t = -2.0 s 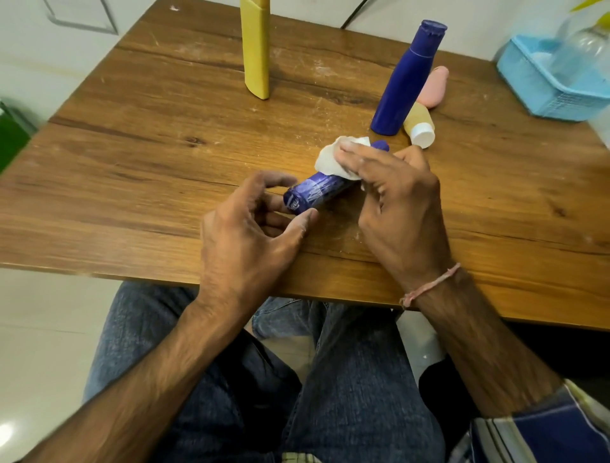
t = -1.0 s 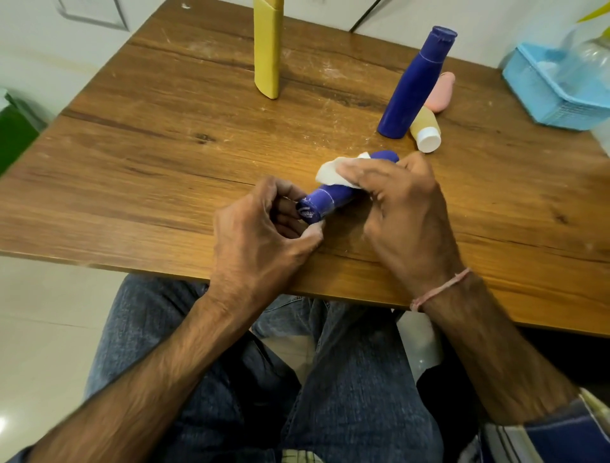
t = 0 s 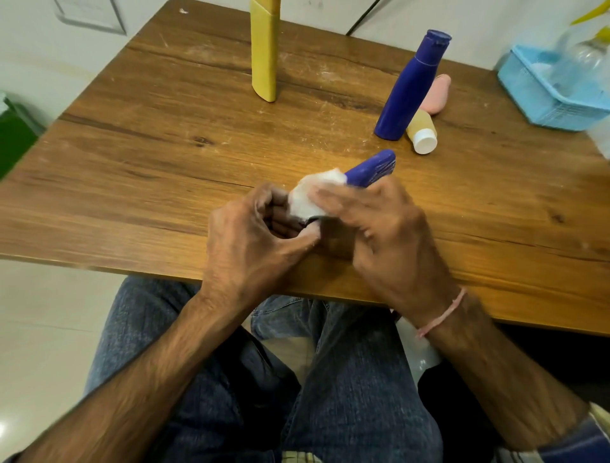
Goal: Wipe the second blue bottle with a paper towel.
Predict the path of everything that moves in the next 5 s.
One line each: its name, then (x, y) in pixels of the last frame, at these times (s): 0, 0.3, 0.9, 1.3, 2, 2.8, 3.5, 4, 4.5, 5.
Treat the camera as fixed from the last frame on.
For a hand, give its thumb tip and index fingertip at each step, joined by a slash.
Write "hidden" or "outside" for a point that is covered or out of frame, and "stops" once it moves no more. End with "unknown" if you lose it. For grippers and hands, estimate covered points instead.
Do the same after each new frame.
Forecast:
blue bottle: (349, 181) (351, 187) (336, 187) (335, 183) (332, 185) (331, 184) (336, 180) (338, 183) (336, 185) (338, 173)
white paper towel: (314, 192) (375, 154) (360, 164) (364, 161) (356, 158) (346, 158) (326, 173) (373, 155) (368, 158) (324, 179)
left hand: (321, 217)/(299, 202) (324, 218)/(302, 205) (312, 209)/(296, 212) (307, 195)/(288, 212) (308, 214)/(288, 203) (312, 211)/(290, 199) (308, 208)/(292, 204) (308, 207)/(294, 205) (310, 207)/(295, 206) (319, 214)/(298, 183)
right hand: (364, 220)/(323, 183) (395, 184)/(377, 144) (384, 207)/(354, 158) (389, 193)/(364, 150) (379, 195)/(352, 149) (374, 184)/(349, 140) (369, 205)/(334, 157) (401, 190)/(381, 137) (382, 208)/(358, 154) (345, 222)/(314, 171)

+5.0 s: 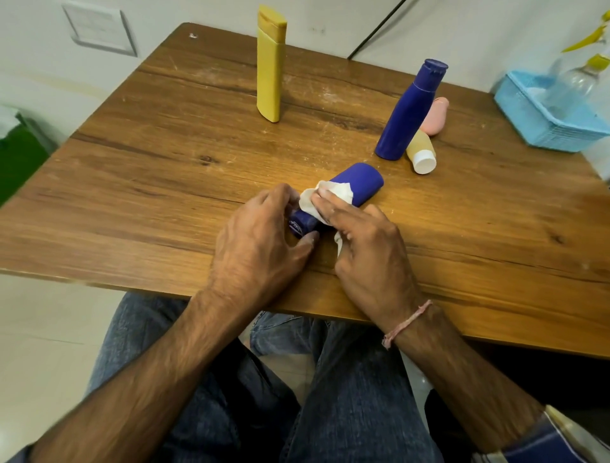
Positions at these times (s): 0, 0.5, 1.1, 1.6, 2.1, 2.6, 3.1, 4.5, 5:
blue bottle: (339, 194) (338, 195) (339, 194) (337, 181) (326, 195) (330, 197) (333, 188) (351, 220) (352, 191)
white paper towel: (325, 199) (305, 207) (320, 196) (315, 188) (323, 179) (336, 182) (368, 152) (343, 178) (411, 172)
left hand: (320, 234)/(300, 203) (310, 225)/(300, 216) (311, 225)/(301, 215) (310, 211)/(302, 219) (292, 196)/(291, 220) (291, 189)/(294, 199) (337, 201)/(325, 166) (371, 188)/(354, 155) (387, 158)/(363, 137)
right hand: (345, 241)/(315, 191) (344, 242)/(301, 201) (342, 233)/(307, 196) (346, 214)/(314, 177) (357, 217)/(333, 169) (360, 222)/(335, 175) (378, 177)/(371, 141) (410, 180)/(371, 147) (426, 190)/(420, 174)

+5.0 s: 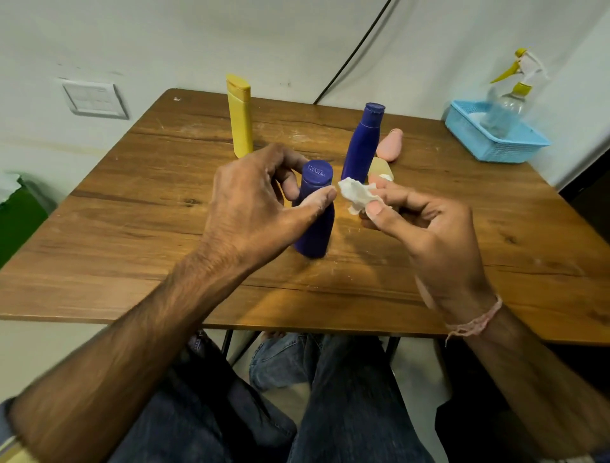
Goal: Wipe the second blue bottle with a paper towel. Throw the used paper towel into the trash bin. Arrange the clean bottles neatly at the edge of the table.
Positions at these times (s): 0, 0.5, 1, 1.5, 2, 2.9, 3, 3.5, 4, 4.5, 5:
blue bottle: (315, 215) (317, 183) (306, 173) (305, 180) (305, 180) (305, 180) (305, 180) (305, 180) (305, 180) (305, 179) (326, 81)
white paper towel: (358, 194) (350, 214) (306, 206) (183, 220) (8, 190) hidden hidden hidden hidden hidden hidden
left hand: (332, 185)/(311, 170) (338, 151)/(319, 136) (305, 154)/(292, 135) (165, 213)/(171, 195) (13, 189)/(8, 185) (121, 227)/(118, 229) (117, 223)/(116, 225) (60, 155)/(62, 157) (209, 152)/(209, 154) (307, 225)/(295, 179) (335, 117)/(326, 93)
right hand: (372, 207)/(367, 195) (358, 224)/(359, 212) (317, 219)/(309, 205) (176, 210)/(177, 196) (2, 182)/(4, 178) (43, 177)/(41, 177) (38, 177)/(39, 178) (64, 160)/(62, 164) (217, 192)/(215, 186) (369, 192)/(387, 179) (346, 145)/(363, 128)

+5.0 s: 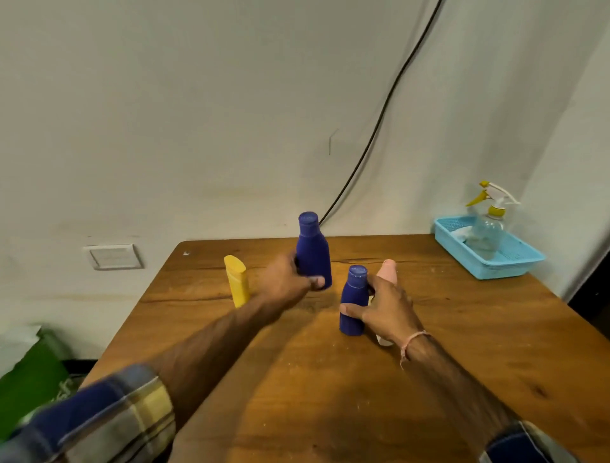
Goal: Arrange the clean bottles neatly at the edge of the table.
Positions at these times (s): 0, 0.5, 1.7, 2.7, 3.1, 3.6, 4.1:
blue bottle: (313, 253) (308, 238) (314, 221) (341, 223) stops
blue bottle: (354, 301) (338, 231) (322, 234) (323, 225) (328, 225) stops
left hand: (325, 283)/(314, 260) (307, 257)/(303, 244) (310, 251)/(309, 233) (333, 245)/(320, 230) (340, 240)/(323, 229) (328, 231)/(319, 225) (232, 257)/(243, 260)
right hand: (340, 307)/(354, 284) (330, 235)/(342, 225) (316, 232)/(330, 229) (344, 239)/(342, 222) (346, 238)/(346, 221) (356, 248)/(358, 225) (350, 269)/(349, 252)

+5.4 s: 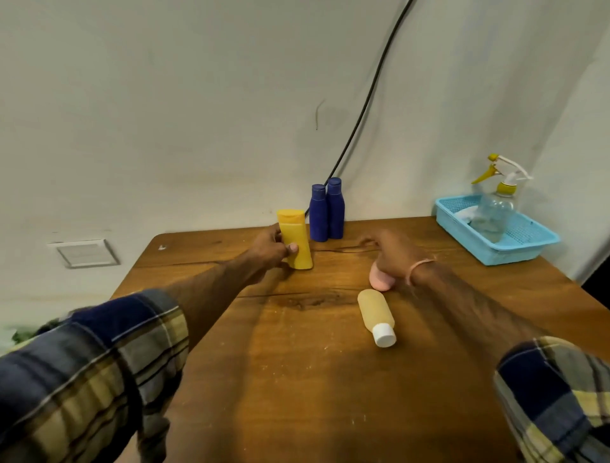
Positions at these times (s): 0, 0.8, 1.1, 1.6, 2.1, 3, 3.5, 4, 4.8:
tall yellow bottle: (295, 240) (303, 216) stops
small pink bottle: (381, 276) (315, 236) (289, 231) (277, 229) (278, 227) (283, 224) stops
pale yellow bottle with white cap: (376, 316) (376, 316) (376, 316) (376, 316) (376, 316) (376, 316) (376, 316) (358, 321) (268, 253)
left hand: (297, 246)/(290, 229) (294, 240)/(291, 225) (294, 235)/(291, 226) (283, 240)/(278, 219) (282, 239)/(278, 215) (286, 240)/(281, 215) (284, 242)/(276, 218) (275, 282)/(275, 260) (274, 264)/(268, 248)
right hand: (375, 261)/(356, 242) (324, 247)/(324, 240) (304, 238)/(313, 241) (301, 241)/(312, 241) (299, 235)/(307, 237) (302, 235)/(312, 237) (311, 241)/(315, 242) (376, 310)/(346, 298) (285, 245)/(284, 240)

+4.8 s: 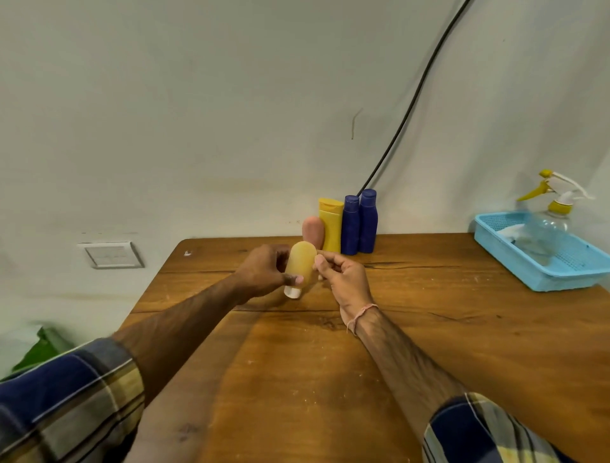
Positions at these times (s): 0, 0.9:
pale yellow bottle with white cap: (299, 267) (293, 240)
left hand: (304, 279)/(297, 261) (297, 250)/(286, 234)
right hand: (317, 259)/(315, 254) (331, 260)/(326, 266)

